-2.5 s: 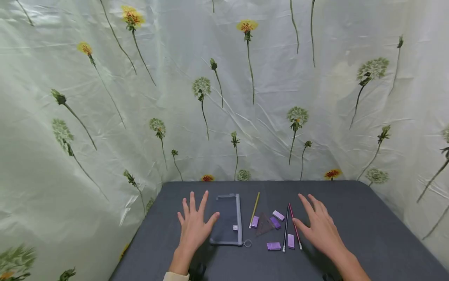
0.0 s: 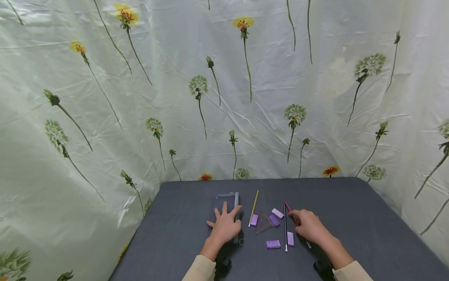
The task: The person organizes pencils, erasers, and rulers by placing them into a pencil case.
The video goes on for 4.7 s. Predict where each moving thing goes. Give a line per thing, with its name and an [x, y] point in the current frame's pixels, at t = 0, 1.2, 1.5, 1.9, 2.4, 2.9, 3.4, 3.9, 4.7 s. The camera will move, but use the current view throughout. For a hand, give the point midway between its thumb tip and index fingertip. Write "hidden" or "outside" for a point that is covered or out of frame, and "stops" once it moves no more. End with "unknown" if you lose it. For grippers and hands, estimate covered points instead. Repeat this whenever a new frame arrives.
translucent mesh zip pencil case: [229, 215] [234, 208] stops
red pencil: [297, 222] [298, 219] [295, 215] [291, 210] [279, 205] [264, 197] [251, 193] [242, 197] [238, 200]
left hand: [237, 215] [230, 200] [228, 200] [226, 196] [228, 197] [229, 197] [231, 197] [231, 197] [226, 198]
right hand: [292, 224] [294, 220] [292, 216] [288, 212] [275, 205] [261, 197] [247, 193] [238, 196] [235, 201]

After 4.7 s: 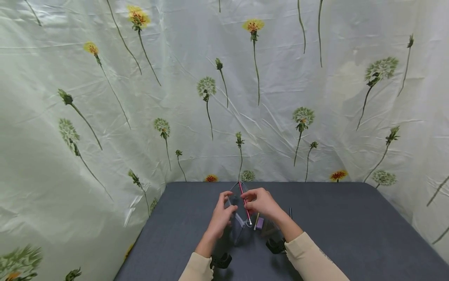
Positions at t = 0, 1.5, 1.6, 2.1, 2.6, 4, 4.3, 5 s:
red pencil: [245, 202] [240, 203] [240, 203] [238, 206] [235, 210] stops
dark blue pencil: [291, 214] [291, 214] [291, 214] [291, 214] [291, 214] [291, 214] [291, 214] [295, 228]
right hand: [241, 203] [235, 202] [235, 203] [234, 203] [238, 194] [277, 207] [282, 213] [286, 226]

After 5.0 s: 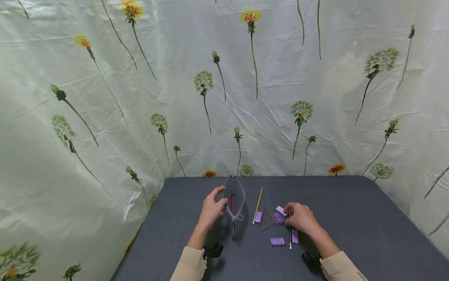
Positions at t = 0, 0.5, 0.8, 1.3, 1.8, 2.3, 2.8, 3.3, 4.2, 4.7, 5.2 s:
dark blue pencil: [290, 226] [289, 226] [290, 225] [294, 223] [292, 214] [284, 207] [275, 203] [258, 196] [239, 196] stops
right hand: [285, 220] [288, 222] [288, 222] [290, 217] [287, 204] [282, 199] [272, 196] [253, 189] [233, 190] [233, 191] [233, 194]

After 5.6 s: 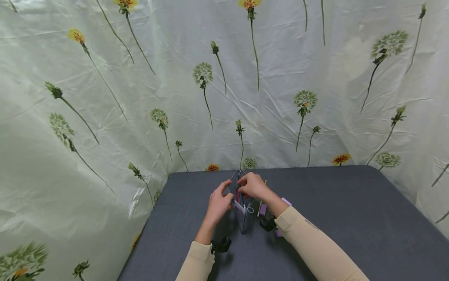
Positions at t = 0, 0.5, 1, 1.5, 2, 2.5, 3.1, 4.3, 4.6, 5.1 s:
yellow pencil: [260, 205] [260, 205] [260, 205] [260, 205] [260, 205] [261, 200] [264, 199] [259, 186] [255, 186] [248, 190]
right hand: [236, 188] [241, 180] [252, 175] [258, 183] [258, 193] [256, 199] [258, 196] [255, 182] [252, 181] [244, 185]

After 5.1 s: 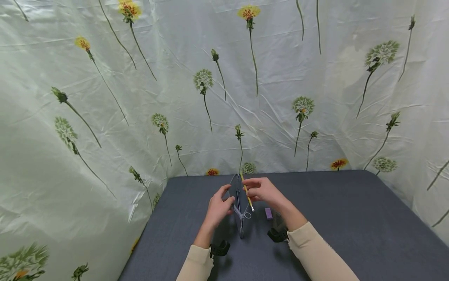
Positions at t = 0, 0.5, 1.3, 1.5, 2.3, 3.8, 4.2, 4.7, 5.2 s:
yellow pencil: [247, 192] [243, 193] [241, 196] [241, 197] [237, 201] stops
right hand: [243, 188] [239, 190] [236, 192] [236, 193] [236, 193] [273, 187] [282, 194] [284, 201] [283, 206]

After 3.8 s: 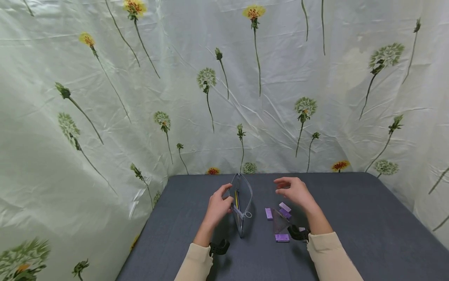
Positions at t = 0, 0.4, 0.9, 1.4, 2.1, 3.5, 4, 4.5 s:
light purple eraser: [285, 208] [285, 208] [285, 208] [285, 208] [286, 207] [273, 190] [254, 188] [243, 196]
right hand: [274, 187] [283, 195] [285, 201] [284, 207] [285, 209] [271, 192] [252, 191] [241, 199]

